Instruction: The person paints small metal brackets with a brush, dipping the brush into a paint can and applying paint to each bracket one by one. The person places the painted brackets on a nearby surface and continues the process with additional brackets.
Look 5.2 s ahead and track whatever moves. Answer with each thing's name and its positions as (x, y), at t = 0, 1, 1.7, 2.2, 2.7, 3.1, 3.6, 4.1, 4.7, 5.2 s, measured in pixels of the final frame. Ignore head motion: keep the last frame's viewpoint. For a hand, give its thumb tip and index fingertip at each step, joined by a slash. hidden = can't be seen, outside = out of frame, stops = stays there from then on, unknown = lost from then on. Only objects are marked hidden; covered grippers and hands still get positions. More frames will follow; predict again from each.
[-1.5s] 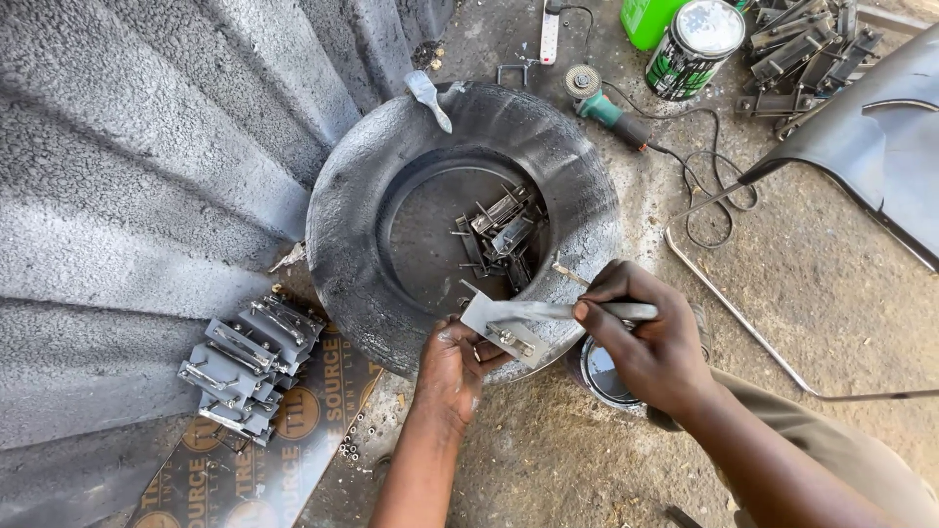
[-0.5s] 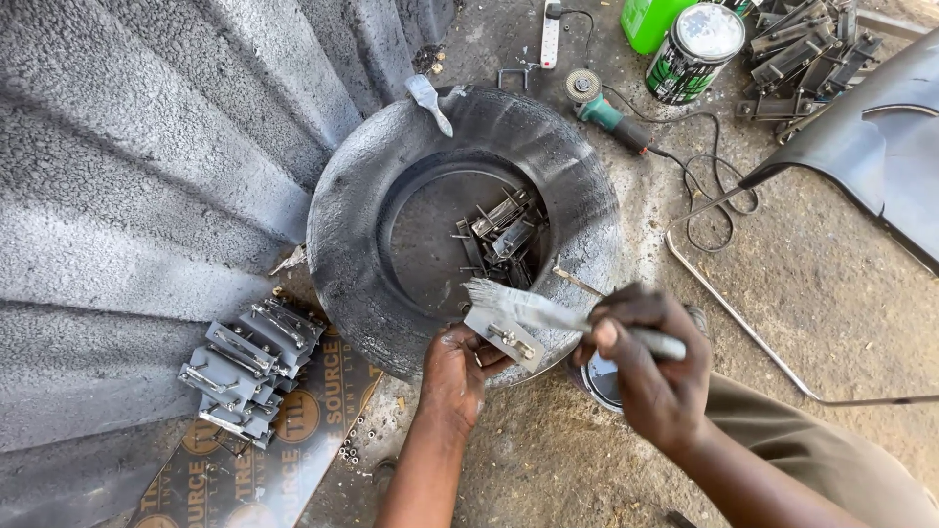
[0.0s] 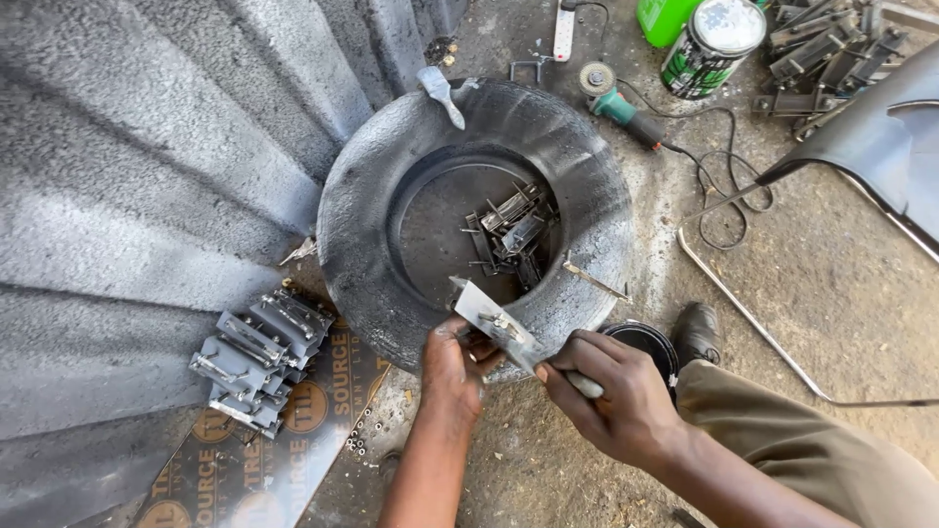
paint brush with grey paint: (555, 368) (550, 376) (581, 317) (587, 341) (634, 284) (599, 284) (603, 276) (604, 269) (615, 282) (599, 257)
grey metal angle bracket with bolts: (496, 324) (468, 313) (464, 311) (466, 308) (487, 319) (494, 315) (527, 331) (545, 336) (556, 351) (554, 354)
left hand: (467, 325)/(476, 321) (437, 317)/(450, 308) (423, 304)/(429, 328) (425, 300)/(433, 317) (517, 346)/(471, 302) (516, 352)/(470, 288) (531, 388)/(557, 335) (538, 396)/(563, 340) (541, 399)/(570, 345) (540, 404)/(564, 347)
right hand: (542, 378)/(552, 382) (542, 386)/(546, 377) (588, 330)/(587, 333) (599, 322)/(602, 338) (669, 263)/(661, 281) (617, 284)/(607, 289) (609, 258)/(612, 285) (627, 273)/(617, 271) (633, 298)/(623, 293) (626, 261)/(611, 251)

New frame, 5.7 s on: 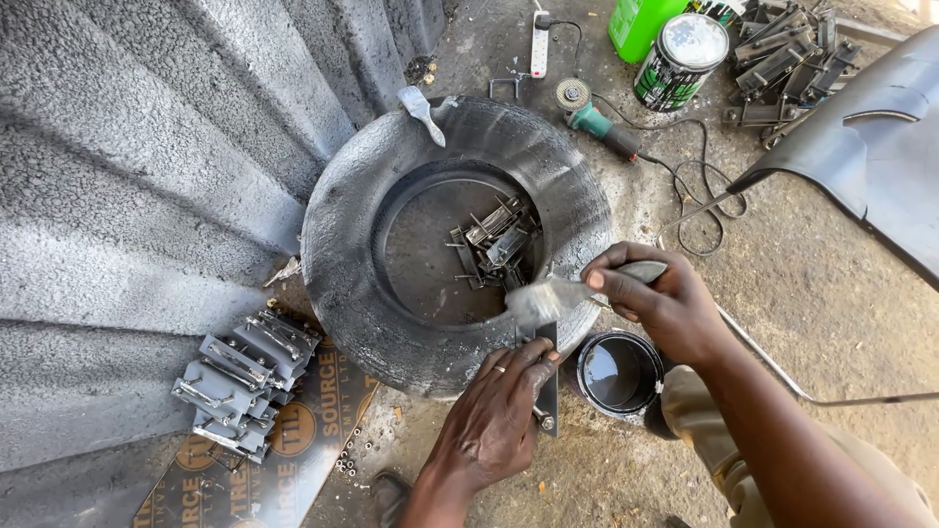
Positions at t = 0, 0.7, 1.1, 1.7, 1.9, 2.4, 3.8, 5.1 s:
paint brush with grey paint: (584, 289) (580, 271) (596, 272) (562, 363) (572, 364) (542, 379) (650, 348) (639, 376)
grey metal angle bracket with bolts: (541, 367) (536, 361) (510, 347) (477, 343) (453, 336) (440, 351) (439, 347) (473, 334)
thin metal clamp strip with two studs: (572, 297) (572, 297) (572, 297) (572, 297) (572, 297) (572, 297) (572, 297) (555, 272)
left hand: (530, 413)/(543, 353) (530, 415)/(545, 358) (521, 395)/(515, 329) (507, 367)/(459, 308) (495, 351)/(424, 307) (478, 340)/(400, 320) (469, 340)/(394, 315) (509, 370)/(445, 303)
right hand: (590, 286)/(584, 287) (584, 279)/(586, 280) (607, 277)/(613, 286) (558, 358)/(577, 367) (571, 359)/(583, 369) (541, 386)/(551, 383) (662, 376)/(666, 373) (588, 296)/(583, 299)

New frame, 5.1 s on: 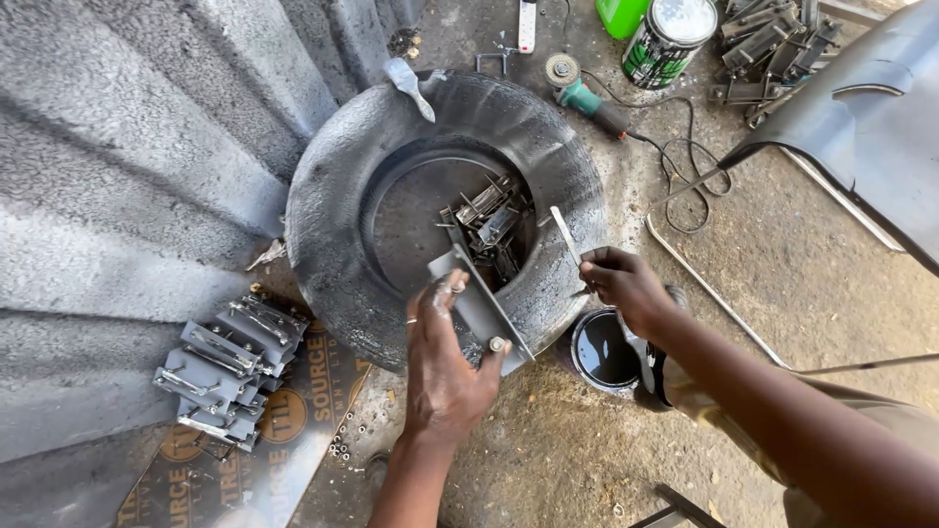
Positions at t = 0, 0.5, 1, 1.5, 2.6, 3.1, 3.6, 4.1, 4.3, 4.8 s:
grey metal angle bracket with bolts: (480, 309) (503, 304) (507, 304) (511, 307) (530, 326) (526, 320) (504, 343) (548, 361) (534, 373) (530, 383)
thin metal clamp strip with two studs: (568, 242) (564, 272) (568, 279) (564, 283) (547, 318) (533, 314) (480, 345) (522, 348) (507, 361) (502, 372)
left hand: (517, 345)/(451, 279) (514, 358)/(453, 285) (521, 355)/(461, 280) (520, 359)/(473, 286) (543, 374)/(501, 294) (525, 374)/(463, 272) (341, 402)/(336, 418) (387, 423)/(379, 424) (381, 435)/(384, 440) (366, 451)/(360, 461)
right hand: (589, 272)/(584, 275) (578, 310)/(572, 296) (577, 315)/(573, 306) (575, 318)/(569, 311) (557, 334)/(526, 296) (551, 322)/(531, 317) (533, 345)/(517, 337) (560, 359)/(548, 349) (559, 374)/(542, 344) (547, 381)/(536, 356)

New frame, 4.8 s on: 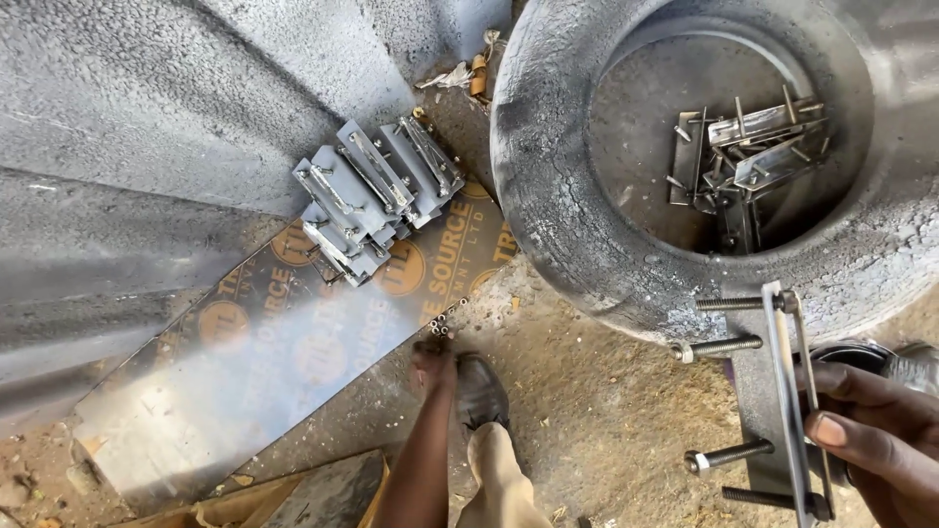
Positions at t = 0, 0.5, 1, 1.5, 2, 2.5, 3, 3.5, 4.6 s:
grey metal angle bracket with bolts: (770, 403) (786, 392) outside outside outside outside outside outside (931, 423)
thin metal clamp strip with two studs: (810, 399) (815, 388) outside outside outside outside outside outside outside
small steel nut: hidden hidden (792, 348) (934, 318) (882, 298) (905, 307) (864, 306) (802, 308) (823, 320)
left hand: (446, 335)/(436, 341) (463, 313)/(471, 331) (797, 373)/(797, 338) outside/(915, 325) (887, 303)/(847, 304) (902, 299)/(870, 297) (876, 308)/(864, 314) (792, 330)/(799, 297) (808, 341)/(822, 322)
right hand: (814, 421)/(795, 374) (817, 414)/(797, 376) outside outside outside outside outside outside outside/(922, 396)

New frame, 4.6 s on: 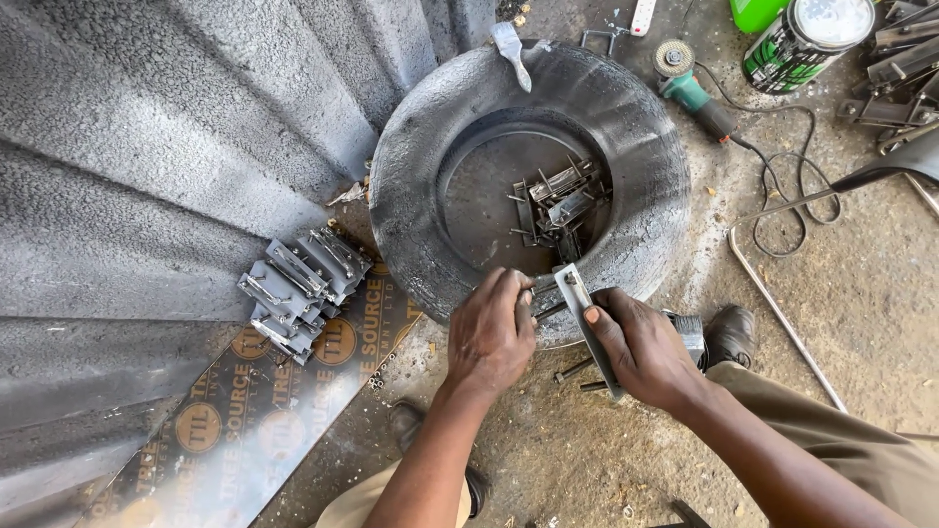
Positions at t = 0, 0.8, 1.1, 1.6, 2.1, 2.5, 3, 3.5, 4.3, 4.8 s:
small steel nut: (528, 290) (528, 298) (530, 296) (527, 297) (527, 302) (525, 300) (527, 300) (544, 277) (522, 305) (526, 301)
left hand: (523, 304)/(530, 292) (525, 307)/(528, 295) (533, 311)/(531, 303) (528, 309)/(526, 301) (533, 312)/(527, 297) (539, 309)/(530, 303) (530, 311)/(528, 302) (526, 290)/(532, 290) (523, 317)/(518, 300) (541, 310)/(526, 287)
right hand: (591, 316)/(593, 320) (584, 320)/(584, 330) (584, 318)/(583, 329) (582, 321)/(581, 331) (577, 321)/(578, 332) (583, 315)/(579, 329) (579, 316)/(575, 332) (598, 300)/(581, 323) (577, 325)/(572, 331) (578, 317)/(576, 330)

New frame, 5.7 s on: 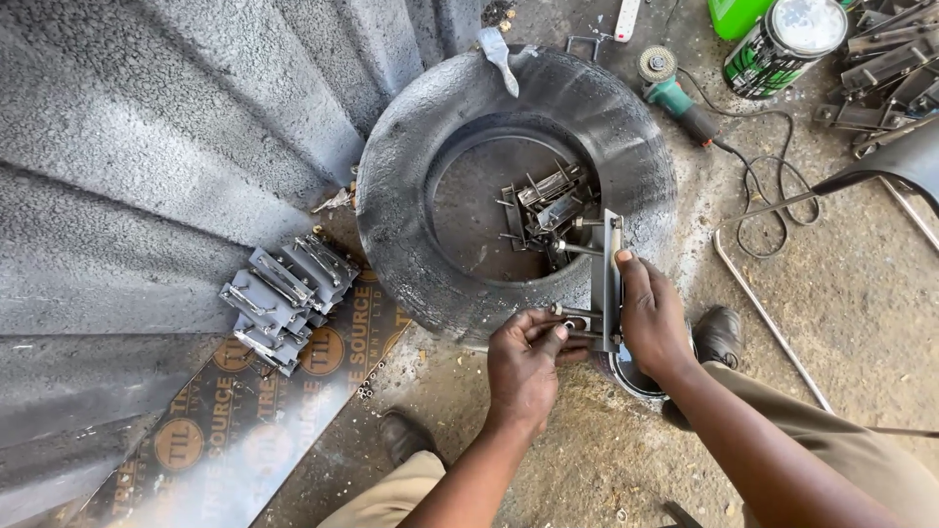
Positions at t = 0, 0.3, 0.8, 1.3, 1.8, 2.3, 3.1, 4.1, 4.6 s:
grey metal angle bracket with bolts: (603, 282) (611, 277) (607, 286) (606, 288) (602, 291) (601, 292) (597, 297) (592, 301) (593, 303)
thin metal clamp strip with two studs: (618, 279) (627, 274) (623, 283) (622, 285) (616, 288) (615, 289) (611, 293) stops
small steel nut: (578, 221) (592, 217) (587, 229) (586, 231) (580, 235) (578, 239) (576, 246) (568, 253) (568, 256)
small steel nut: (569, 324) (570, 325) (587, 329) (580, 322) (579, 324) (577, 324) stops
left hand: (562, 329)/(562, 316) (566, 327)/(564, 315) (569, 334)/(585, 328) (572, 333)/(576, 296) (563, 331)/(577, 316) (557, 341)/(570, 326) (561, 334)/(566, 315) stops
right hand: (620, 247)/(603, 258) (625, 247)/(604, 263) (633, 256)/(609, 288) (628, 259)/(600, 290) (607, 253)/(594, 291) (607, 255)/(593, 296) (605, 261)/(600, 305) (595, 263)/(590, 302) (600, 267)/(592, 305)

